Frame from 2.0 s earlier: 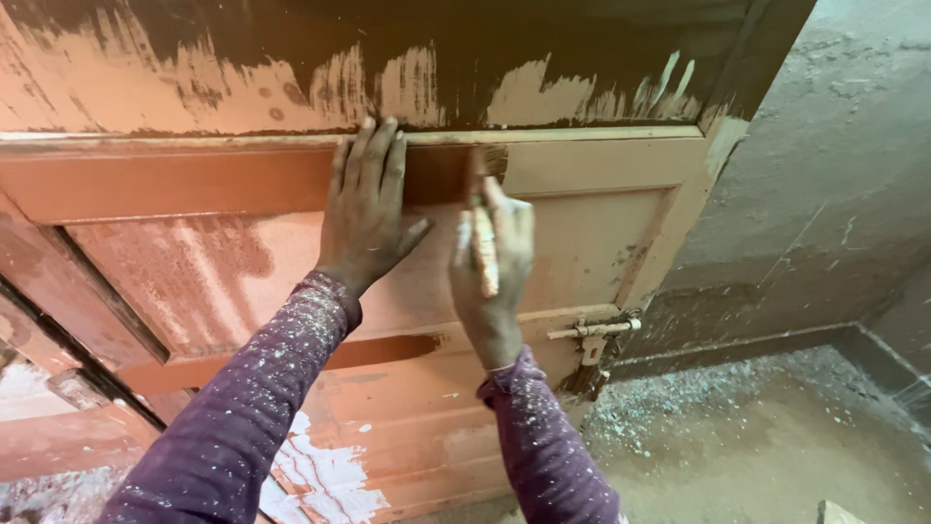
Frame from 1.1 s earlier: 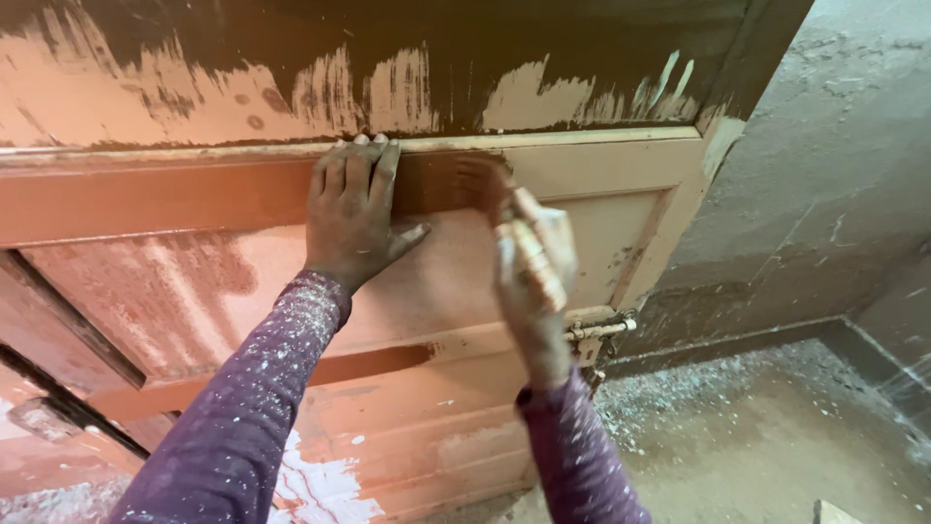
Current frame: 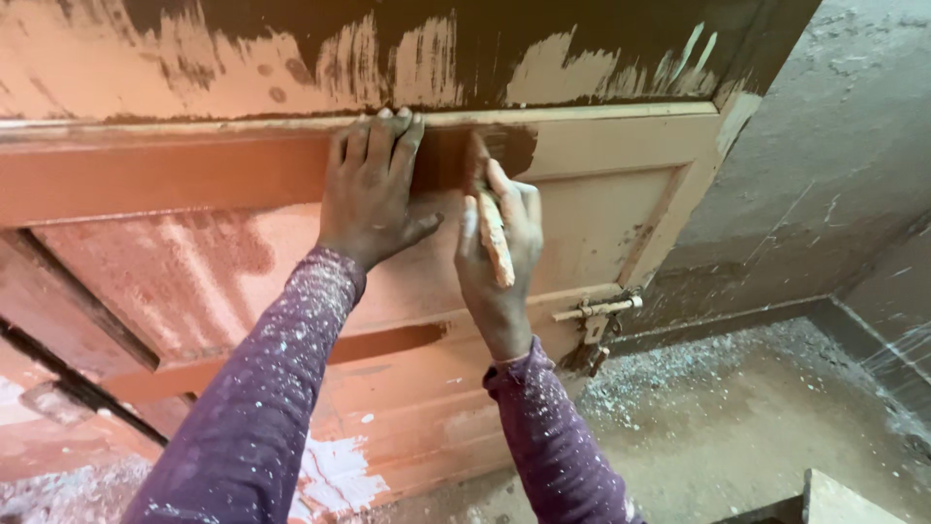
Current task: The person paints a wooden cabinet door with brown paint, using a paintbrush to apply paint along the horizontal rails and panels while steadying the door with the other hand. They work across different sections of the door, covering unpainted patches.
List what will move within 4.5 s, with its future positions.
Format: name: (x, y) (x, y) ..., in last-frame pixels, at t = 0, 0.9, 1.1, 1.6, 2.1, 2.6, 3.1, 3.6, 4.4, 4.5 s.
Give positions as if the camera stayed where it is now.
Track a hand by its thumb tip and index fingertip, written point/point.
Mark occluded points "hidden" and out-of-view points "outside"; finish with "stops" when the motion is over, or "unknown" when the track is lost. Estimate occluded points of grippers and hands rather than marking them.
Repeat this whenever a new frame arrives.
wooden-handled paintbrush: (487, 210) (573, 200) (545, 208) (588, 208) (530, 215) (525, 203) (592, 208) (600, 194) (585, 200) (537, 199)
left hand: (434, 219)/(416, 118) (392, 200)/(330, 119) (394, 188)/(331, 116) (393, 187)/(332, 118) (439, 223)/(396, 118) (478, 183)/(460, 110) (482, 186)/(459, 113) (475, 191)/(454, 114) stops
right hand: (476, 201)/(491, 161) (566, 204)/(579, 167) (537, 197)/(554, 163) (579, 205)/(597, 169) (517, 212)/(526, 175) (518, 204)/(537, 166) (583, 199)/(601, 166) (588, 190)/(605, 159) (569, 192)/(585, 165) (529, 204)/(542, 171)

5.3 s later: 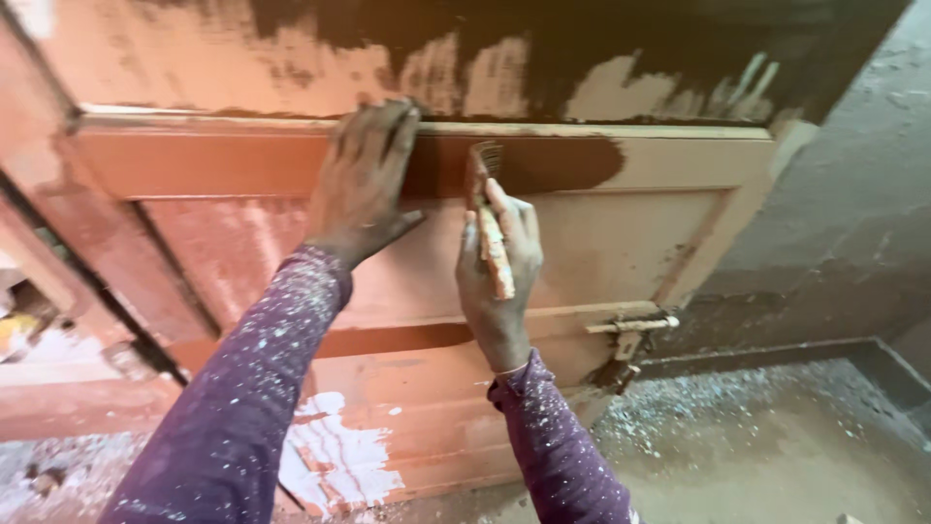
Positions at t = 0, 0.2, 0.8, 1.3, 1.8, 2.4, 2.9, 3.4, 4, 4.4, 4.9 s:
wooden-handled paintbrush: (484, 218) (370, 221) (38, 234) (330, 216) (628, 206) (601, 211) (630, 212) (656, 208) (566, 229) (683, 214) (614, 218)
left hand: (421, 213)/(413, 107) (306, 230)/(264, 117) (91, 249)/outside (269, 239)/(188, 139) (496, 218)/(496, 128) (531, 204)/(522, 122) (548, 198)/(527, 125) (554, 196)/(531, 127) (546, 194)/(533, 125) stops
right hand: (476, 219)/(491, 180) (360, 225)/(368, 182) (30, 228)/(22, 179) (321, 215)/(326, 175) (619, 204)/(635, 175) (588, 212)/(601, 179) (624, 209)/(647, 176) (646, 204)/(653, 188) (556, 231)/(571, 197) (671, 211)/(678, 188) (604, 220)/(612, 198)

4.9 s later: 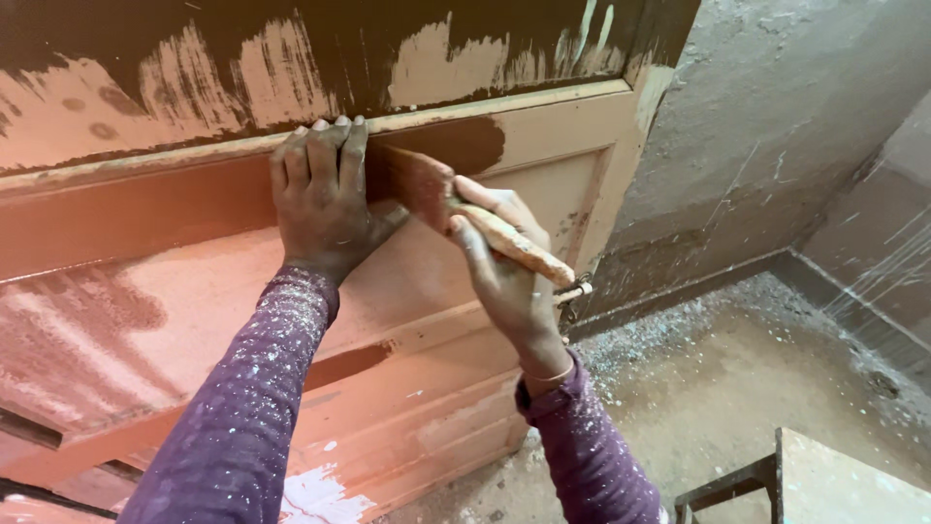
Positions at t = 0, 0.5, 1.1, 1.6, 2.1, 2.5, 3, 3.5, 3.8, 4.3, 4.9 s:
wooden-handled paintbrush: (465, 213) (460, 210) (459, 210) (424, 222) (511, 195) (544, 192) (532, 200) (523, 196) (517, 195) (529, 189) (498, 200)
left hand: (405, 197)/(357, 117) (401, 200)/(356, 120) (397, 207)/(352, 119) (367, 232)/(340, 101) (330, 239)/(318, 128) (396, 210)/(368, 111) (413, 202)/(369, 121) (419, 194)/(365, 123) (416, 184)/(366, 121) stops
right hand: (457, 217)/(456, 191) (451, 214)/(460, 180) (450, 208)/(457, 171) (413, 212)/(429, 169) (494, 186)/(518, 152) (533, 192)/(538, 168) (524, 200)/(527, 182) (513, 198)/(511, 183) (514, 196)/(513, 179) (521, 191)/(547, 150) (495, 203)/(522, 150)

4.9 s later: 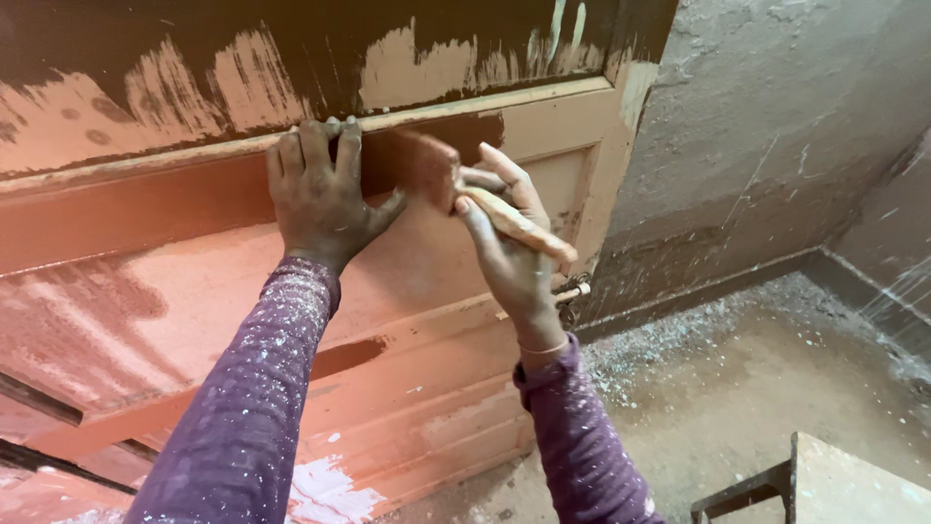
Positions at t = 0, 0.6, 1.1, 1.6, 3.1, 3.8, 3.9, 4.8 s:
wooden-handled paintbrush: (470, 196) (505, 191) (499, 198) (487, 202) (499, 187) (498, 188) (496, 193) (581, 186)
left hand: (400, 182)/(347, 124) (400, 184)/(345, 128) (397, 181)/(345, 125) (387, 179)/(346, 126) (420, 195)/(375, 116) (446, 176)/(403, 105) stops
right hand: (468, 199)/(492, 148) (497, 195)/(506, 160) (497, 208)/(502, 162) (486, 202)/(494, 165) (497, 184)/(494, 155) (488, 192)/(488, 168) (495, 194)/(493, 164) (565, 170)/(559, 156)

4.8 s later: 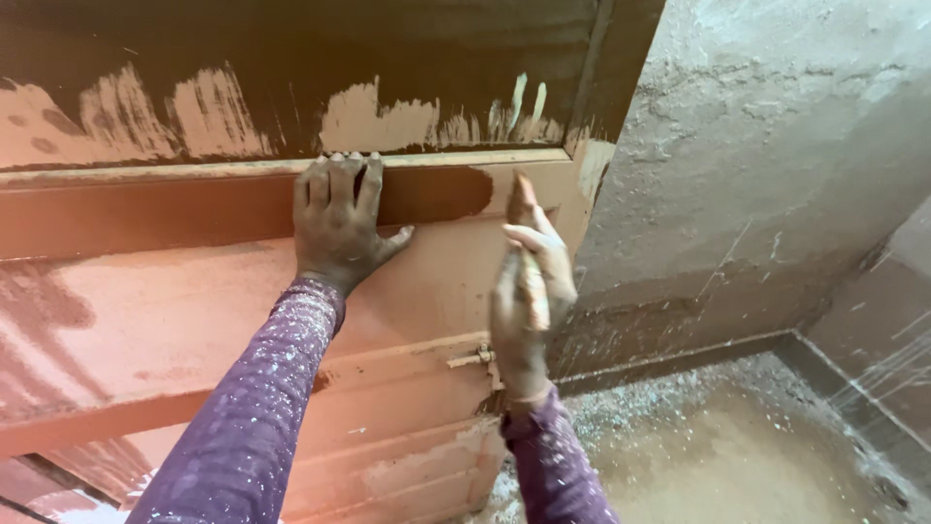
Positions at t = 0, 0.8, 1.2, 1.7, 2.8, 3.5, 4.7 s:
wooden-handled paintbrush: (527, 253) (469, 240) (541, 245) (540, 241) (557, 245) (376, 270) outside
left hand: (408, 226)/(373, 157) (411, 224)/(372, 158) (407, 226)/(371, 158) (409, 227)/(373, 158) (399, 224)/(367, 159) (277, 327)/(258, 256) outside
right hand: (513, 237)/(508, 223) (454, 242)/(448, 231) (523, 236)/(517, 219) (524, 233)/(521, 219) (547, 241)/(543, 229) (363, 263)/(353, 255) outside

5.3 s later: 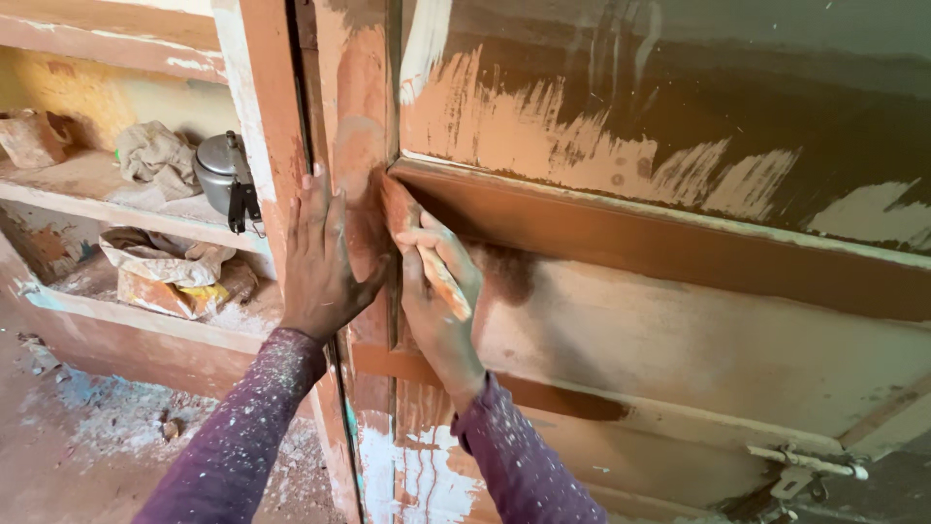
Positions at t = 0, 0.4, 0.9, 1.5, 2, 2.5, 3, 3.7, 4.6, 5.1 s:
wooden-handled paintbrush: (422, 247) (418, 244) (472, 271) (553, 296) (713, 325) (718, 331) (821, 351) outside outside outside
left hand: (381, 259)/(334, 190) (377, 246)/(329, 177) (404, 258)/(364, 183) (465, 270)/(432, 183) (474, 283)/(442, 198) (596, 309)/(597, 219) (698, 320)/(715, 228) (783, 324)/(833, 248) (820, 314)/(827, 246) (822, 310)/(828, 245)
right hand: (416, 246)/(414, 238) (409, 249)/(408, 241) (463, 262)/(458, 251) (536, 284)/(531, 277) (710, 317)/(708, 311) (707, 317)/(703, 318) (804, 327)/(804, 328) outside outside outside

